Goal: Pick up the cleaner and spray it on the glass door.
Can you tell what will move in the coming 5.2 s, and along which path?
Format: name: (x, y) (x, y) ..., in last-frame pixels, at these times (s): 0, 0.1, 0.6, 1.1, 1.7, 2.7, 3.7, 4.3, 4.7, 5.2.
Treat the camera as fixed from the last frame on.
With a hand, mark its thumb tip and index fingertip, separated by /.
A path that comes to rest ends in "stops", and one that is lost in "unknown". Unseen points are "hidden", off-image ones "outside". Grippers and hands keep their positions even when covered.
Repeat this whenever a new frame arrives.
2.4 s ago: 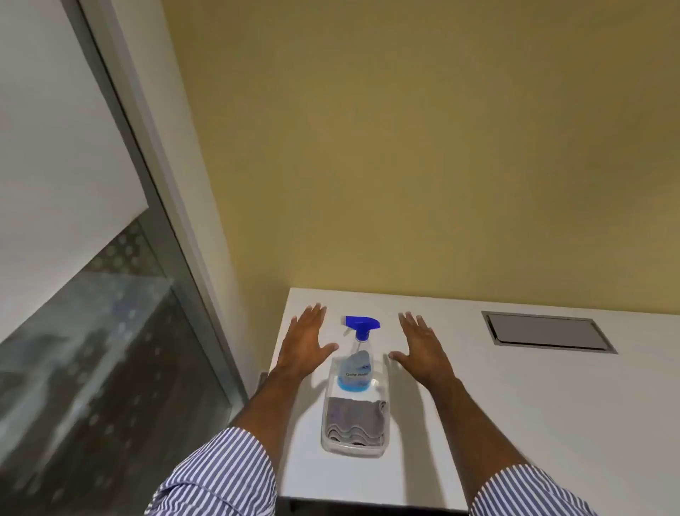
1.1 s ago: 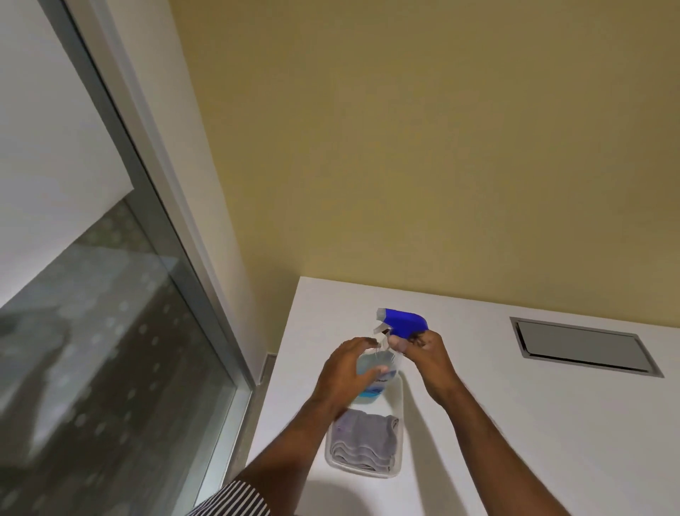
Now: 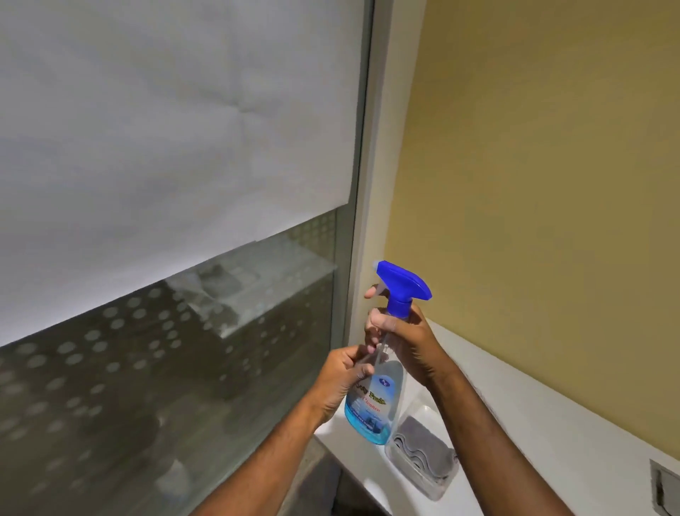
spray bottle with blue trigger head: (384, 362) (353, 363) (138, 427) outside hidden hidden hidden hidden hidden hidden
left hand: (383, 366)/(385, 358) (352, 368)/(351, 361) (102, 421)/(139, 424) outside unknown
right hand: (369, 314)/(366, 295) (336, 315)/(334, 298) (27, 418)/(31, 374) unknown

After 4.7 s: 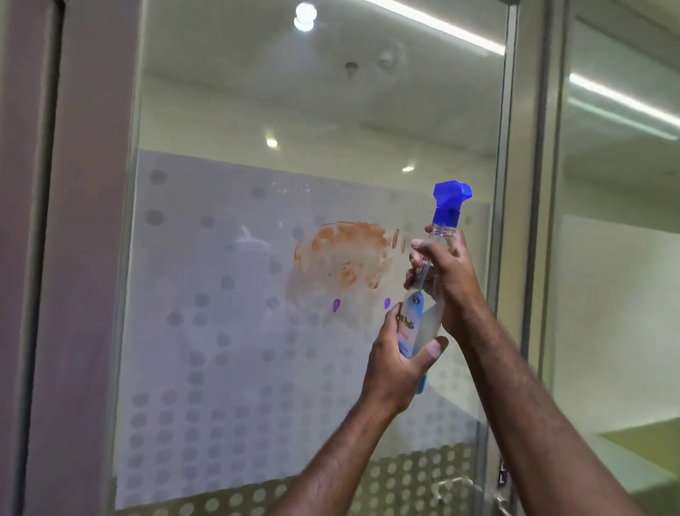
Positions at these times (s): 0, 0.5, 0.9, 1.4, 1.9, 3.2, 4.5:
spray bottle with blue trigger head: (428, 293) (462, 318) (487, 323) (567, 327) outside outside outside
left hand: (446, 337)/(418, 300) (486, 367)/(436, 324) (519, 376)/(450, 330) (603, 377)/(525, 332) outside outside outside
right hand: (413, 241)/(422, 229) (446, 274)/(446, 247) (467, 292)/(456, 259) (545, 298)/(525, 272) outside outside outside

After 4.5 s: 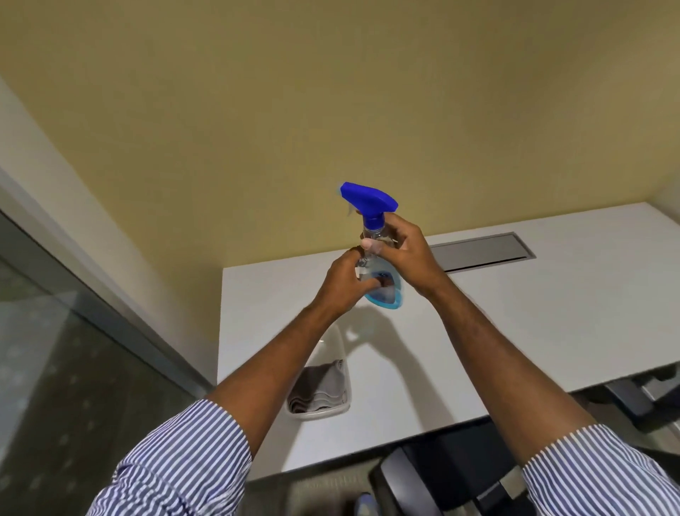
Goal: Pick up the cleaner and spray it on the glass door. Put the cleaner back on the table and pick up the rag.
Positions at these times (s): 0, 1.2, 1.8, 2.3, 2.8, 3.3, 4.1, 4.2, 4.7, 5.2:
spray bottle with blue trigger head: (377, 255) (364, 297) stops
left hand: (381, 280)/(371, 258) (367, 302)/(355, 295) (366, 306)/(354, 300) (359, 316)/(346, 298) (329, 328)/(317, 304) (299, 352)/(300, 345) (293, 369)/(289, 364) (294, 370)/(290, 365) (296, 377)/(291, 372) (299, 374)/(294, 365)
right hand: (364, 240)/(364, 224) (366, 291)/(364, 279) (364, 298)/(365, 284) (363, 298)/(362, 287) (363, 311)/(374, 285) (361, 352)/(362, 338) (333, 369)/(337, 357) (333, 371)/(337, 360) (335, 366)/(334, 358) (334, 368)/(334, 366)

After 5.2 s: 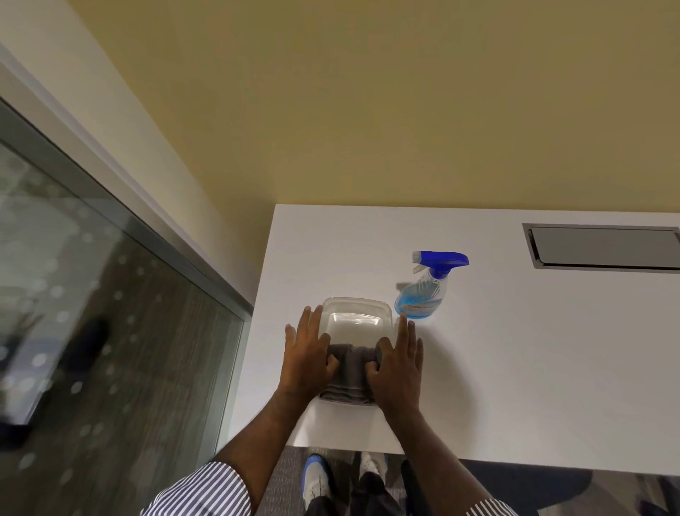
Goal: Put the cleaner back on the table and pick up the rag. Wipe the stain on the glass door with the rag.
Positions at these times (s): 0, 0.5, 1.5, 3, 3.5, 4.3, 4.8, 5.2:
left hand: (333, 353)/(330, 342) (330, 356)/(323, 342) (313, 354)/(308, 348) unknown

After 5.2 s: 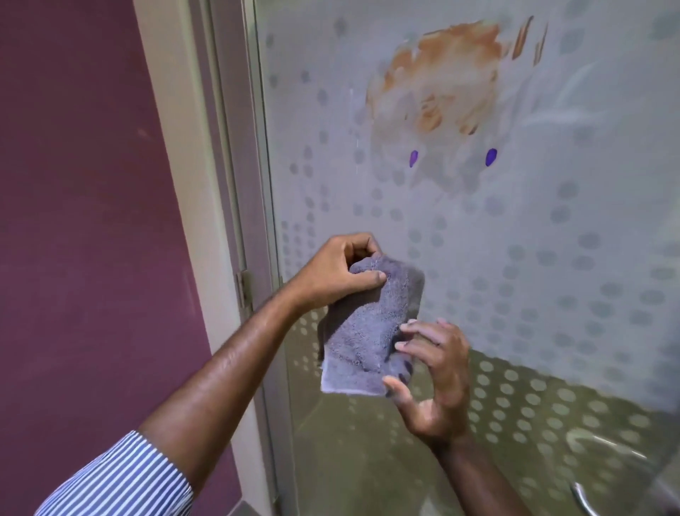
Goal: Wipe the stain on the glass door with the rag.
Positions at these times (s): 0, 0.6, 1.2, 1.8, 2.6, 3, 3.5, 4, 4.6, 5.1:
gray cleaning rag: (370, 328) (333, 289) (386, 252) (412, 253) (349, 231) (366, 260) (366, 226) (440, 230) (473, 273) (411, 252)
left hand: (381, 278)/(377, 270) (355, 266)/(362, 262) (331, 285)/(341, 251) (314, 204)/(305, 167) (316, 204)/(305, 167) (311, 202)/(305, 168) stops
right hand: (389, 364)/(399, 342) (366, 282)/(353, 277) (383, 256)/(368, 251) (387, 258)/(416, 223) (333, 239)/(337, 208) (354, 275)/(347, 247) (345, 239)/(345, 205) (416, 229)/(434, 191) (446, 287)/(459, 254) (389, 263)/(395, 234)

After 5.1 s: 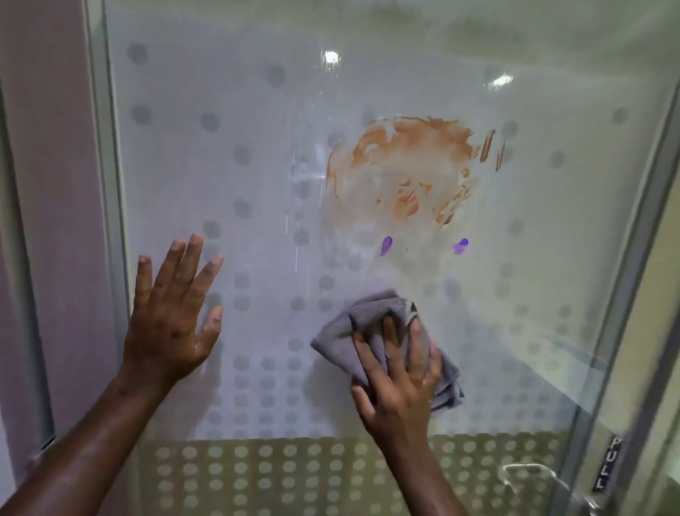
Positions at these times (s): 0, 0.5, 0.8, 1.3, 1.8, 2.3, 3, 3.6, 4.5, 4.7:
gray cleaning rag: (385, 349) (435, 280) (458, 315) (511, 88) (289, 212) (467, 187) (435, 190) (408, 211) (276, 167) (273, 69)
left hand: (215, 300)/(210, 251) (215, 281)/(205, 243) (205, 253)/(175, 194) (209, 254)/(180, 196) (211, 254)/(184, 197) (212, 256)/(182, 197) (211, 251)/(181, 197) (211, 252)/(181, 197) (221, 268)/(179, 198) (218, 258)/(176, 197)
right hand: (355, 367)/(359, 330) (397, 286)/(420, 242) (430, 325)/(447, 284) (476, 61)/(515, 27) (270, 246)/(249, 205) (439, 176)/(461, 126) (401, 182)/(427, 132) (375, 211)/(389, 156) (232, 168)/(223, 113) (226, 72)/(217, 1)

